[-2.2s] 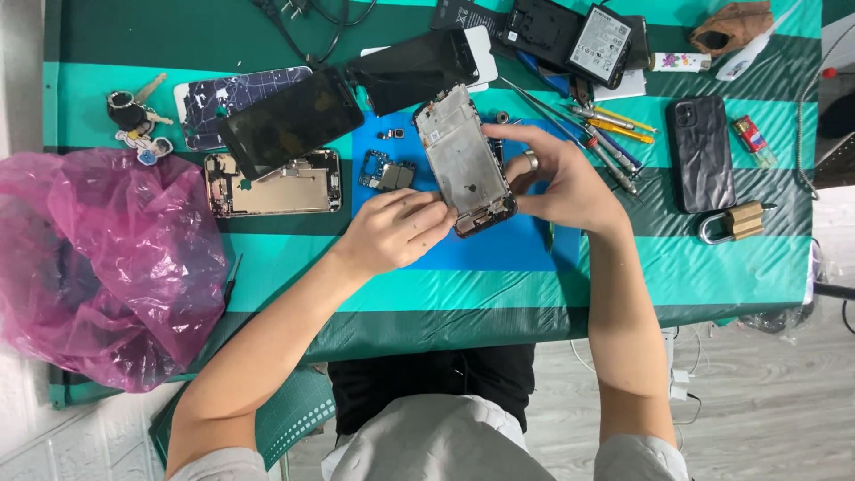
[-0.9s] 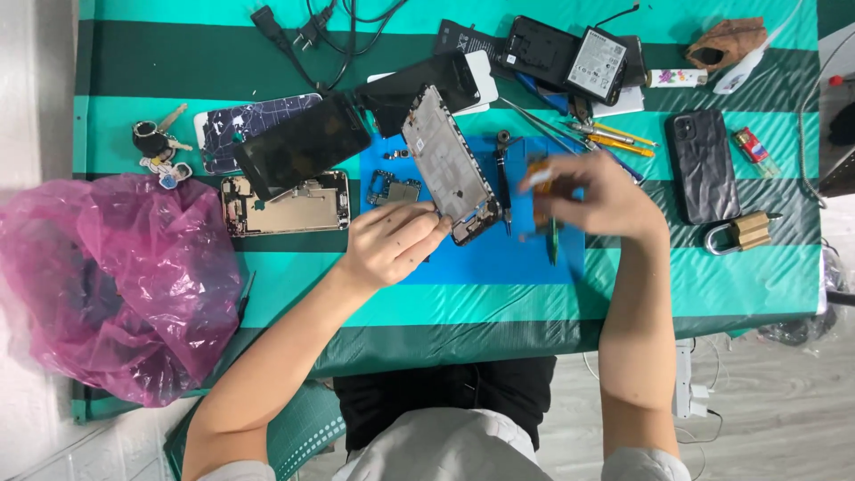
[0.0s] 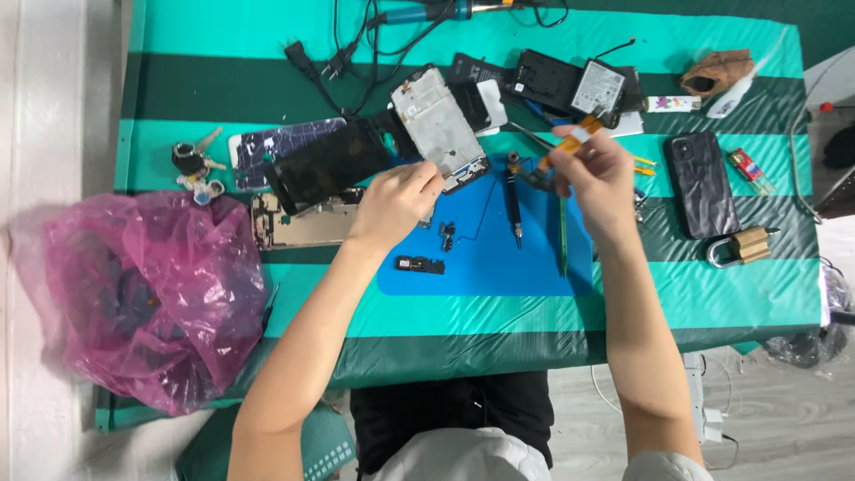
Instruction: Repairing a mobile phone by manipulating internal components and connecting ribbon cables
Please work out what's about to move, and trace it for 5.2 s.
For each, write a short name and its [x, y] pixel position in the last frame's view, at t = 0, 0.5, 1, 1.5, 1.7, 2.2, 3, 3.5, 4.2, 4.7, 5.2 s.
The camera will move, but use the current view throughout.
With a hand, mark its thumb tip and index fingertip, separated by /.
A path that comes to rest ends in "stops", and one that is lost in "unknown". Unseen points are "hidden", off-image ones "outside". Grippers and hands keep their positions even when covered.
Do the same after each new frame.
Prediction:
orange ribbon cable: [566, 147] [537, 162] [523, 176] [478, 194] [490, 185] [536, 171] [453, 212] stops
gray backlight panel with dark rim: [493, 106] [493, 106] [493, 106] [493, 106] [493, 106] [493, 106] [493, 106] [493, 106] [486, 121] [481, 119] [503, 98]
black phone display panel: [465, 107] [465, 107] [465, 107] [465, 107] [465, 107] [465, 107] [465, 107] [465, 107] [454, 100] [446, 96] [457, 89]
left hand: [435, 175]/[434, 183] [429, 175]/[431, 171] [477, 213]/[470, 178] [473, 208]/[479, 211] [470, 209]/[484, 210] [431, 184]/[432, 176] [413, 165]/[412, 148] [412, 170]/[409, 143] [408, 170]/[405, 147] [411, 163]/[404, 145] [414, 174]/[410, 144]
right hand: [552, 153]/[555, 133] [521, 165]/[522, 146] [504, 183]/[505, 174] [489, 208]/[482, 188] [481, 210]/[482, 204] [501, 190]/[509, 180] [531, 167]/[523, 160] [508, 123]/[502, 99] [501, 122]/[493, 98] [493, 115]/[489, 94] [524, 86]/[522, 65]

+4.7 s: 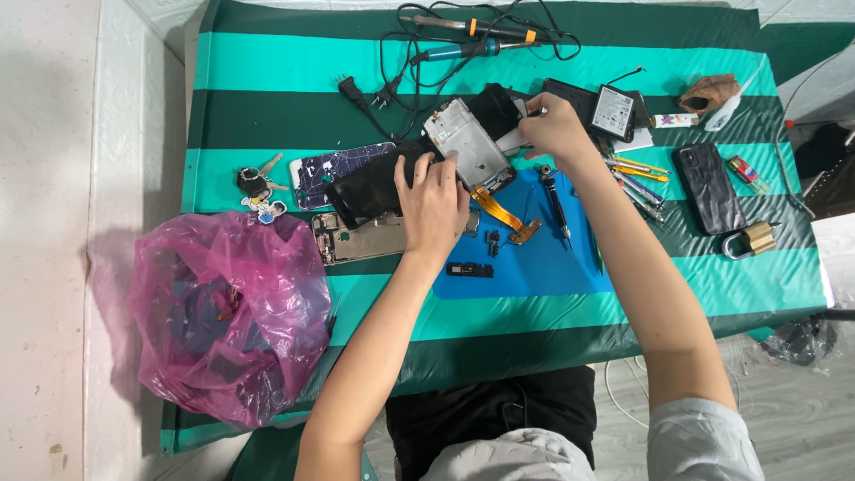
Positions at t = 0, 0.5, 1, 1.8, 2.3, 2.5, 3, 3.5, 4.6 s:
gray backlight panel with dark rim: [513, 135] [536, 115] [626, 76] [513, 149] [525, 174] [550, 195] [557, 200] [554, 207] [552, 207]
white backing sheet: hidden hidden hidden [603, 129] [584, 194] [616, 157] stops
black phone display panel: [490, 114] [509, 105] [547, 108] stops
left hand: [461, 173]/[456, 157] [460, 185]/[458, 157] [488, 179]/[479, 161] [483, 189]/[457, 150] [496, 199]/[492, 165] [536, 246]/[517, 185] [545, 249]/[536, 200] [543, 252]/[534, 209] [535, 233]/[532, 178]
right hand: [525, 131]/[518, 113] [556, 103]/[552, 86] [686, 84]/[688, 64] [648, 141]/[652, 121] [596, 171]/[592, 140] [582, 219]/[584, 127] [576, 231]/[573, 134] [572, 229]/[554, 144] [561, 255]/[562, 177]

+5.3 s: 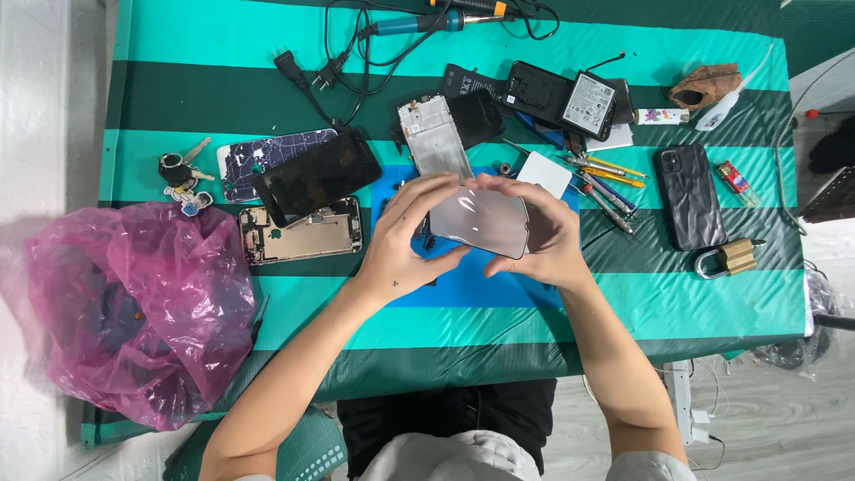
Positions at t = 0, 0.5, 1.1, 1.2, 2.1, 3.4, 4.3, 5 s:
gray backlight panel with dark rim: [478, 220] [471, 228] [464, 216] [464, 216] [509, 193] [462, 225] [472, 220] [470, 222]
left hand: [465, 242]/[461, 189] [485, 274]/[477, 244] [475, 262]/[466, 245] [473, 261]/[466, 245] [430, 213]/[440, 199] [449, 231]/[453, 211] [459, 260]/[456, 254] [459, 257]/[467, 260]
right hand: [478, 276]/[500, 187] [451, 281]/[465, 220] [441, 265]/[458, 222] [441, 266]/[459, 223] [560, 220]/[582, 126] [443, 243]/[464, 200] [454, 252]/[484, 202] [465, 270]/[481, 247]

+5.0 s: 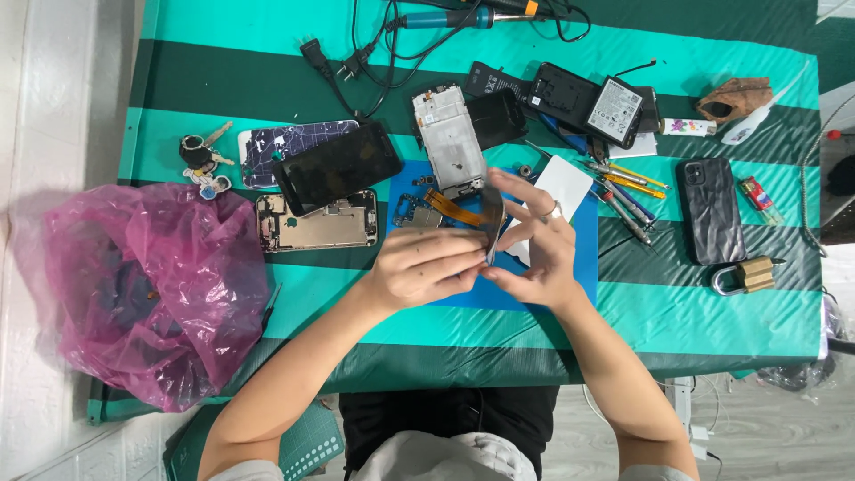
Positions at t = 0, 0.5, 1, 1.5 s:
right hand: [483, 270]/[500, 248] [495, 251]/[501, 250] [485, 254]/[494, 248] [497, 249]/[501, 256]

